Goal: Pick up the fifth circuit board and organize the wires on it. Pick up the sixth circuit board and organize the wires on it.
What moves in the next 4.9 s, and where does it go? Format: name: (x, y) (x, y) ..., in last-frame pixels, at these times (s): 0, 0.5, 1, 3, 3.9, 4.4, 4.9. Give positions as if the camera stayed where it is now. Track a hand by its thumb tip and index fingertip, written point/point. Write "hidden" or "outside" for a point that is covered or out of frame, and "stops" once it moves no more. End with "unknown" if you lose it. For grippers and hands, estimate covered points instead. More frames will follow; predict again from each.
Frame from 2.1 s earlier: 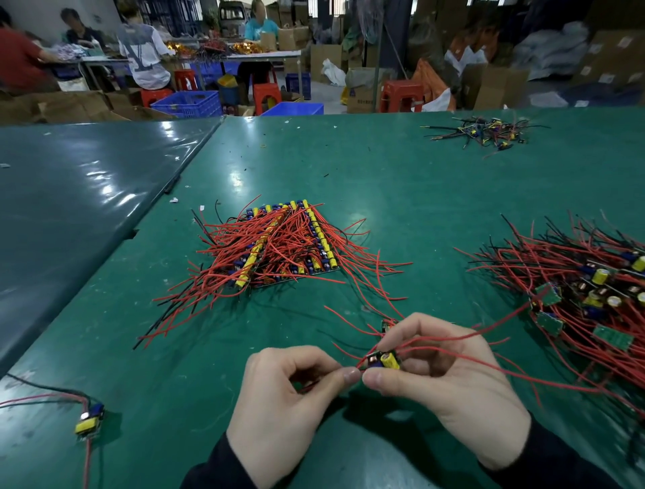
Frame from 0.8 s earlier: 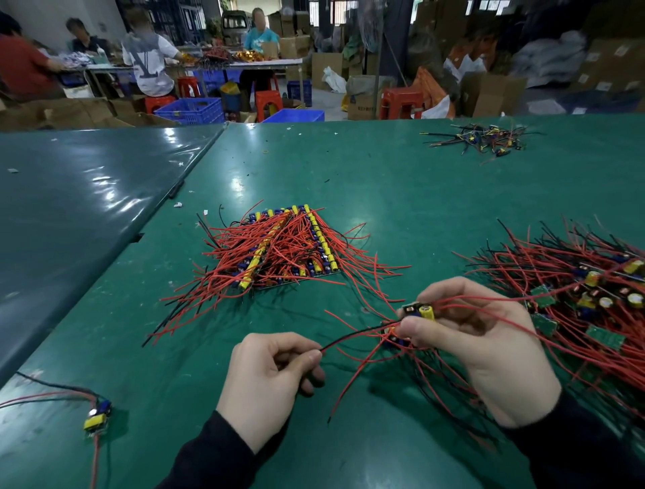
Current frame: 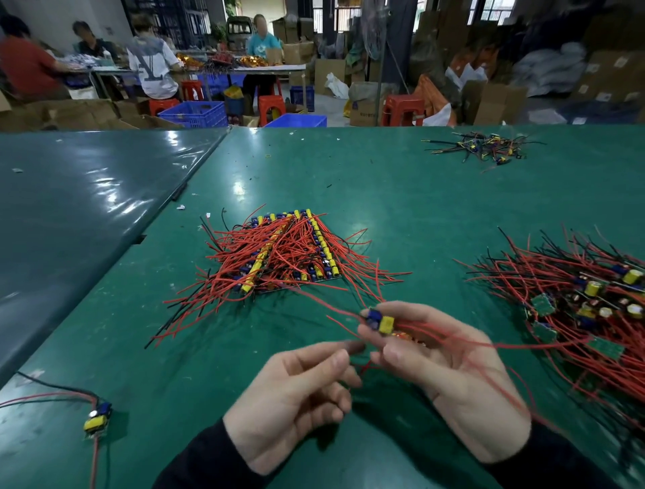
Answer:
small circuit board with red and black wires: (380, 322) (343, 363) (355, 391) hidden (533, 384) stops
small circuit board with red and black wires: hidden hidden hidden hidden (336, 363) (336, 380) (329, 374)
strip of joined circuit boards with wires: (413, 340) (413, 340) (413, 340) (413, 340) (370, 366) (368, 393) (357, 383)
left hand: (349, 364)/(369, 348) (339, 366)/(347, 355) (358, 377)/(363, 380) unknown
right hand: (377, 368)/(373, 317) (374, 376)/(357, 368) (342, 390)/(332, 413) unknown

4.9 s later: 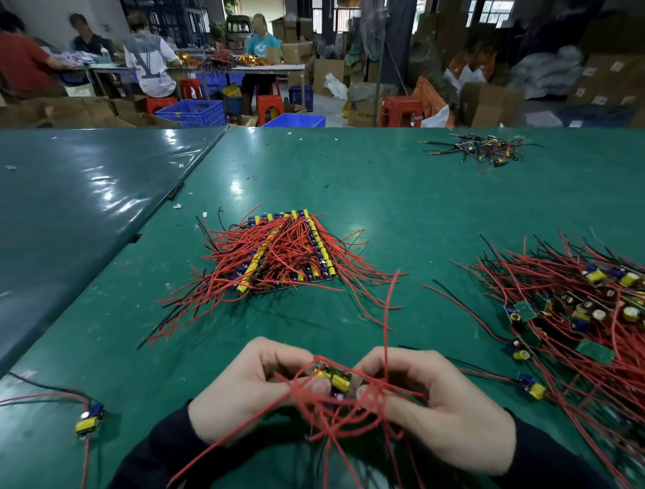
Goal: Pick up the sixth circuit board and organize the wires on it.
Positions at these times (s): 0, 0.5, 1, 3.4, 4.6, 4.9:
small circuit board with red and black wires: (324, 376) (339, 380) (332, 376) (211, 278) (321, 369) (330, 386)
small circuit board with red and black wires: hidden hidden (353, 397) (394, 350) stops
strip of joined circuit boards with wires: (353, 386) (361, 389) (379, 397) (411, 387) stops
left hand: (337, 386)/(337, 395) (348, 390)/(342, 383) (338, 381)/(339, 375) (217, 290)/(213, 282) (327, 363)/(300, 342) (331, 360)/(314, 347)
right hand: (352, 398)/(354, 398) (342, 396)/(358, 416) (350, 404)/(344, 405) (249, 196)/(237, 231) (311, 372)/(310, 405) (316, 369)/(314, 406)

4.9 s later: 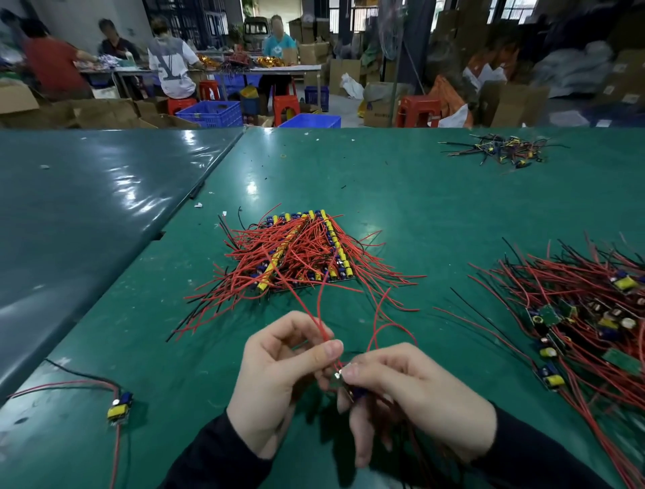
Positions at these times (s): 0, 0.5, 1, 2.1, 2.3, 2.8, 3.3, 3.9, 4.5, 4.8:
small circuit board with red and black wires: (349, 383) (362, 420) (358, 424) hidden hidden (367, 430) (361, 446) (362, 450) (371, 411) (370, 415)
left hand: (350, 358)/(334, 345) (338, 371)/(331, 347) (352, 367)/(335, 352) (355, 364)/(355, 367) (355, 366)/(358, 360) (339, 350)/(338, 337) (314, 333)/(321, 318) (299, 317)/(300, 300) (297, 304)/(293, 311) (292, 302)/(292, 319)
right hand: (336, 366)/(334, 402) (331, 380)/(331, 406) (328, 380)/(331, 414) (341, 373)/(347, 414) (339, 379)/(342, 416) (322, 384)/(338, 436) (313, 400)/(338, 455) (311, 402)/(347, 458) (331, 366)/(364, 432) (328, 379)/(362, 437)

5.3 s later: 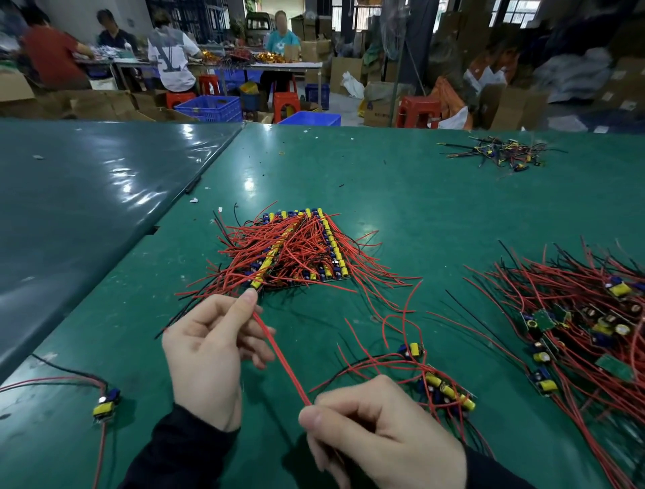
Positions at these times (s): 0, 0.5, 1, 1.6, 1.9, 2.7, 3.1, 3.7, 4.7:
small circuit board with red and black wires: (338, 459) (349, 380) (352, 372) (365, 356) (353, 347) (336, 348) (354, 395) (351, 411) (356, 438)
left hand: (250, 291)/(253, 319) (265, 285)/(306, 312) (366, 395)/(362, 393) (348, 374)/(354, 380) (337, 357)/(335, 366) (319, 330)/(330, 322) (347, 361)/(357, 341) (345, 364)/(337, 379) (325, 354)/(341, 359)
right hand: (294, 402)/(322, 462) (323, 371)/(312, 369) (341, 356)/(335, 358) (359, 338)/(346, 355) (353, 344)/(338, 341) (329, 397)/(328, 328) (328, 358)/(316, 394) (324, 370)/(314, 419) (330, 412)/(342, 456)

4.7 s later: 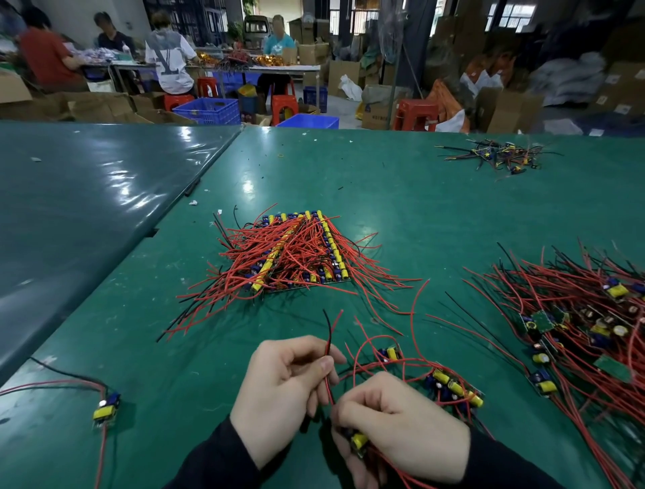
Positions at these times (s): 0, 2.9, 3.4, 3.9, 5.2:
small circuit board with red and black wires: (389, 355) (389, 355) (389, 355) hidden (357, 351)

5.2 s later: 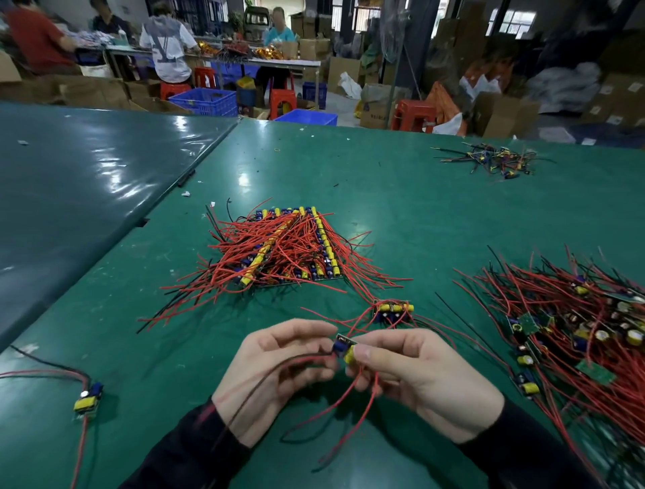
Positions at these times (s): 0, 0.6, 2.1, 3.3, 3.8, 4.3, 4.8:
small circuit board with red and black wires: (345, 349) (337, 356) (358, 415) (361, 410) (368, 406) (376, 402) hidden
left hand: (327, 359)/(342, 343) (345, 381)/(337, 367) (344, 386)/(334, 382) (331, 365)/(341, 348) (338, 362)/(338, 349) (327, 375)/(318, 338) (319, 345)/(330, 346)
right hand: (357, 361)/(342, 358) (346, 357)/(331, 343) (329, 388)/(338, 404) (332, 373)/(326, 408) (331, 396)/(335, 420) (334, 371)/(349, 406) (324, 399)/(347, 420)

